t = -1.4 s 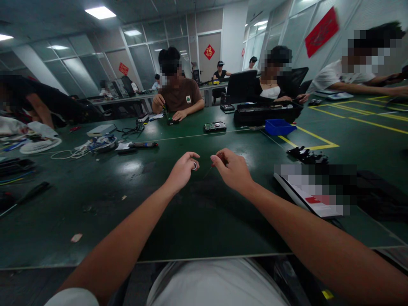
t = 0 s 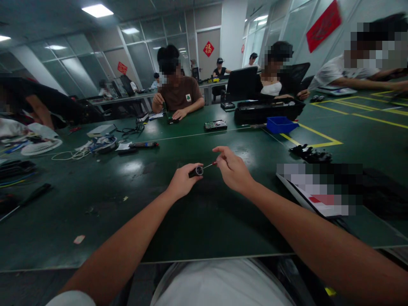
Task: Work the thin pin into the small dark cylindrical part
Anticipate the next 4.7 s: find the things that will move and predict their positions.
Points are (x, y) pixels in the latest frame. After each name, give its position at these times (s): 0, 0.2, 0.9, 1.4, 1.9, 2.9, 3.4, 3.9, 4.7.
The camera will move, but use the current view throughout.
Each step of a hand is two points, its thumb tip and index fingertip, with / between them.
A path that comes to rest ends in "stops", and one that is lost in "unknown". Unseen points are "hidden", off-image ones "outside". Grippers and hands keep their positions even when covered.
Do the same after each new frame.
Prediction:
right hand: (218, 157)/(212, 152) (217, 156)/(212, 154) (225, 147)/(222, 153) (216, 153)/(215, 158) (221, 155)/(217, 152) (225, 146)/(222, 152) (219, 150)/(218, 156) (218, 155)/(215, 159) (223, 149)/(221, 153)

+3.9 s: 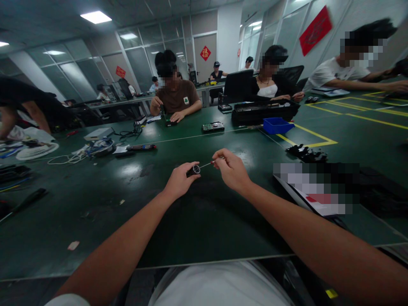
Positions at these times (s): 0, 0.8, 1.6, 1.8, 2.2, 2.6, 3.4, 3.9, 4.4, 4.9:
right hand: (215, 156)/(213, 160) (220, 150)/(218, 154) (218, 149)/(217, 155) (214, 154)/(214, 157) (217, 154)/(213, 156) (216, 155)/(212, 152) (218, 150)/(217, 155) (213, 157)/(212, 161) (215, 155)/(211, 160) (215, 156)/(214, 154)

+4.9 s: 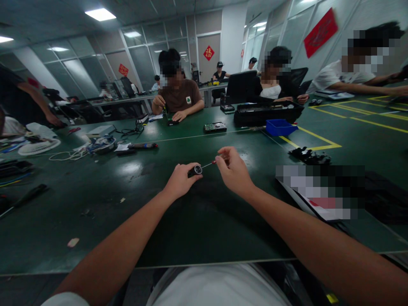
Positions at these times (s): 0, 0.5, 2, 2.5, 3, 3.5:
thin metal pin tool with red handle: (211, 163) (215, 163) (213, 162) (216, 163) (224, 157) hidden
left hand: (201, 176)/(202, 168) (199, 176)/(200, 166) (199, 177)/(201, 166) (198, 176)/(198, 167) (199, 173)/(197, 171) (205, 184)/(203, 181)
right hand: (217, 156)/(216, 154) (224, 149)/(222, 155) (219, 154)/(217, 157) (222, 152)/(220, 157) (211, 157)/(219, 164) (209, 159)/(217, 166)

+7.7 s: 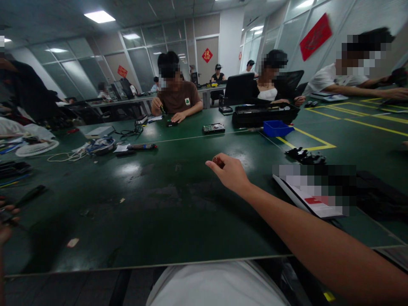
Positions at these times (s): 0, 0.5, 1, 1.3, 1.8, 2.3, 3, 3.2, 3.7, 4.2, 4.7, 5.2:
small dark cylindrical part with silver rim: hidden hidden (40, 196) (122, 171) (199, 172) stops
right hand: (207, 162)/(214, 167) (207, 162)/(214, 167) (207, 162)/(213, 167) (209, 159)/(214, 165) (221, 150)/(220, 158) (218, 155)/(216, 158) (216, 156)/(214, 162) (217, 156)/(215, 154) (224, 148)/(222, 154) (218, 154)/(216, 156) (219, 155)/(217, 157) (215, 157)/(214, 158)

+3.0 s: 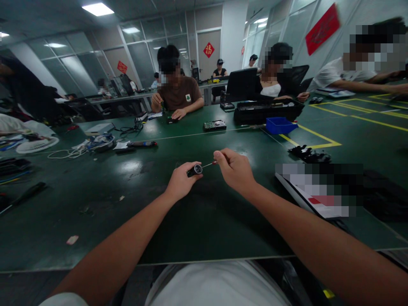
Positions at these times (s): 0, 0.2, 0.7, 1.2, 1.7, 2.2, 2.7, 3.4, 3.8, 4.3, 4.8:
right hand: (216, 154)/(215, 160) (217, 154)/(216, 152) (225, 145)/(223, 152) (219, 151)/(217, 154) (220, 152)/(217, 155) (216, 155)/(215, 156) (218, 155)/(213, 156) (221, 148)/(220, 153) (218, 153)/(216, 155) stops

